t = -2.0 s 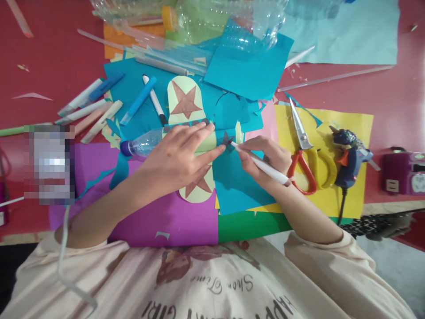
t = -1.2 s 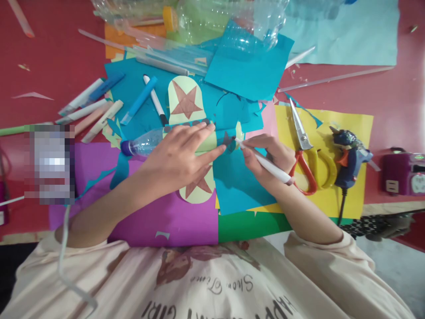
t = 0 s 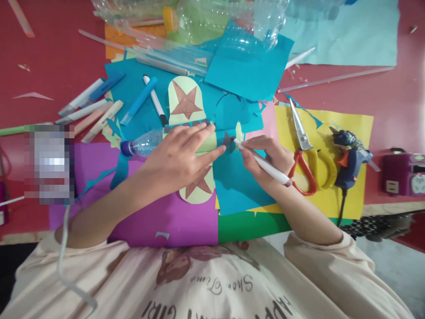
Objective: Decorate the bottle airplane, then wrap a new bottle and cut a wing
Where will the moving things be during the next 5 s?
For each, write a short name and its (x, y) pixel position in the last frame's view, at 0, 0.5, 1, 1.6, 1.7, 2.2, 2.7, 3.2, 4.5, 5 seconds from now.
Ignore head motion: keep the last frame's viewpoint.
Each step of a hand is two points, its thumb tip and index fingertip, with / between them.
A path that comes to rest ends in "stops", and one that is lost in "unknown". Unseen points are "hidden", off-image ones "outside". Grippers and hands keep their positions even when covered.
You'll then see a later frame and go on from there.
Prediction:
white marker with brown tip: (264, 164) (263, 169) (255, 163) (248, 163) (249, 163) (252, 162) (251, 164) (252, 164) (254, 162) (256, 164)
right hand: (239, 152)/(240, 152) (239, 156)/(239, 157) (234, 164)/(230, 150) (233, 161)/(226, 150) (233, 161)/(226, 150) (235, 161)/(229, 149) (235, 162)/(227, 151) (235, 161)/(228, 151) stops

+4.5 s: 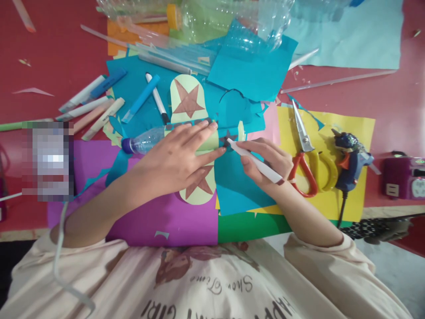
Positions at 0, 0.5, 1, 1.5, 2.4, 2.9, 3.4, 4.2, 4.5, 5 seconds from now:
white marker with brown tip: (256, 162) (258, 165) (256, 162) (258, 165) (262, 161) (262, 161) (262, 161) (265, 160) (266, 163) (268, 164)
right hand: (240, 159)/(233, 148) (240, 160)/(233, 151) (239, 160)/(233, 150) (243, 160)/(235, 153) (241, 153)/(236, 148) (239, 154)/(235, 150) (241, 154)/(236, 150) stops

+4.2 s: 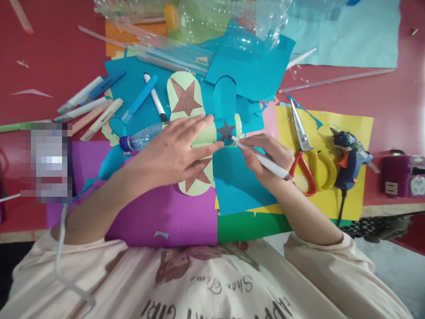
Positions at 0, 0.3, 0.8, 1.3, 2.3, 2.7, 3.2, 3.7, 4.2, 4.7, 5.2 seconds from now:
bottle airplane with star-decorated paper wings: (187, 132) (187, 132) (187, 132) (187, 133) (187, 132) (187, 132) (188, 132) (188, 132) (192, 140) (237, 89) (240, 91)
white marker with brown tip: (263, 159) (265, 162) (266, 163) (264, 162) (263, 161) (261, 162) (260, 162) (279, 152) (254, 143) (292, 128) (298, 121)
left hand: (206, 162)/(221, 145) (205, 160)/(222, 145) (205, 161)/(223, 146) (206, 161)/(222, 145) (204, 161)/(223, 147) (205, 162)/(222, 147) (204, 161)/(223, 147) (205, 162)/(223, 146) (212, 168)/(231, 151) (183, 168)/(197, 162) (133, 145)/(134, 138)
right hand: (241, 150)/(237, 149) (241, 152)/(236, 151) (242, 151)/(237, 152) (242, 152)/(236, 153) (242, 152)/(237, 152) (241, 153)/(237, 151) (239, 153)/(234, 151) (267, 146)/(258, 129) (228, 157)/(242, 114) (263, 124)/(286, 98) (275, 122)/(316, 90)

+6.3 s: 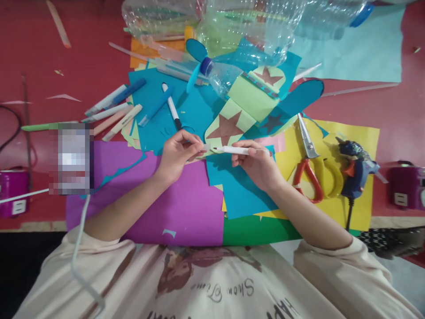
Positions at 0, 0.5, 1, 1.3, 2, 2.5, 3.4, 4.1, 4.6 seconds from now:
bottle airplane with star-decorated paper wings: (252, 100) (252, 100) (252, 100) (252, 100) (358, 45) (349, 55) stops
white marker with brown tip: (236, 151) (231, 164) (227, 165) (199, 132) (182, 135) (179, 139) (142, 133) stops
small white marker cap: (202, 149) (206, 159) (202, 162) (177, 137) hidden hidden hidden hidden hidden
large blue paper sheet: (194, 112) (194, 112) (194, 112) (194, 112) (194, 112) (194, 112) (199, 110) (199, 104) (200, 104)
small notched blue paper sheet: (244, 187) (244, 187) (244, 187) (244, 187) (244, 187) (244, 187) (244, 187) (244, 187) (249, 203)
left hand: (207, 145)/(194, 146) (211, 158)/(210, 158) (215, 168)/(220, 159) (186, 140)/(191, 137) (184, 135)/(191, 125) (177, 137)/(185, 141) (199, 155)/(204, 151) (191, 145)/(199, 137) (185, 143)/(199, 137)
right hand: (244, 150)/(234, 147) (227, 169)/(225, 163) (224, 171)/(220, 166) (263, 140)/(310, 99) (300, 117)/(350, 81) (249, 146)/(243, 146) (230, 163)/(222, 159) (228, 162)/(226, 159) (219, 192)/(207, 184)

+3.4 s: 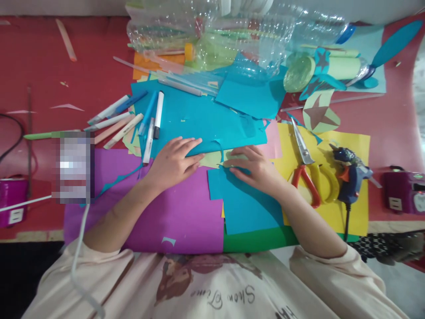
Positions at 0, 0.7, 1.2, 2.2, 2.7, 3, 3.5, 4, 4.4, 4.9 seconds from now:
large blue paper sheet: (199, 119) (199, 114) (200, 114) (199, 114) (200, 114) (200, 114) (199, 114) (200, 115) (200, 116) (198, 104)
small notched blue paper sheet: (248, 199) (248, 199) (249, 209) (249, 215) stops
light green paper sheet: (212, 159) (212, 159) (212, 159) (215, 150) (214, 148) (215, 147) (216, 149) (224, 155) (250, 168) (241, 210)
left hand: (199, 161)/(204, 157) (191, 152)/(199, 144) (185, 150)/(199, 144) (189, 150)/(199, 142) (190, 149)/(198, 142) (188, 148)/(198, 141) (186, 148)/(198, 142) (182, 150)/(197, 146) (185, 152)/(198, 149) (182, 145)/(206, 153)
right hand: (230, 169)/(222, 166) (227, 168)/(226, 165) (219, 198)/(207, 190) (228, 166)/(221, 161) (228, 152)/(224, 148) (227, 148)/(225, 153) (230, 146)/(228, 151) (253, 161)/(242, 165) (297, 199)/(293, 203) (272, 169)/(271, 176)

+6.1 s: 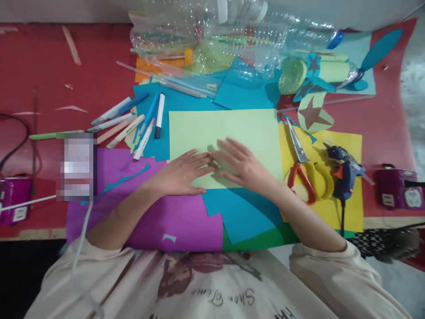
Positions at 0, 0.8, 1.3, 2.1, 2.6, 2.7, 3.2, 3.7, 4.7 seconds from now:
light green paper sheet: (224, 146) (224, 144) (220, 145) (218, 144) (215, 147) stops
left hand: (206, 190)/(216, 169) (206, 190)/(208, 175) (204, 171)/(199, 180) (195, 156)/(197, 154) (197, 162)/(203, 157) (206, 170)/(208, 156) (213, 182)/(211, 156) (212, 178)/(212, 157) (211, 174)/(211, 152)
right hand: (220, 171)/(212, 149) (220, 182)/(216, 173) (238, 173)/(236, 171) (225, 171)/(218, 160) (223, 171)/(220, 157) (223, 170)/(221, 153) (223, 172)/(225, 152) (224, 170)/(224, 152) (220, 168)/(223, 147)

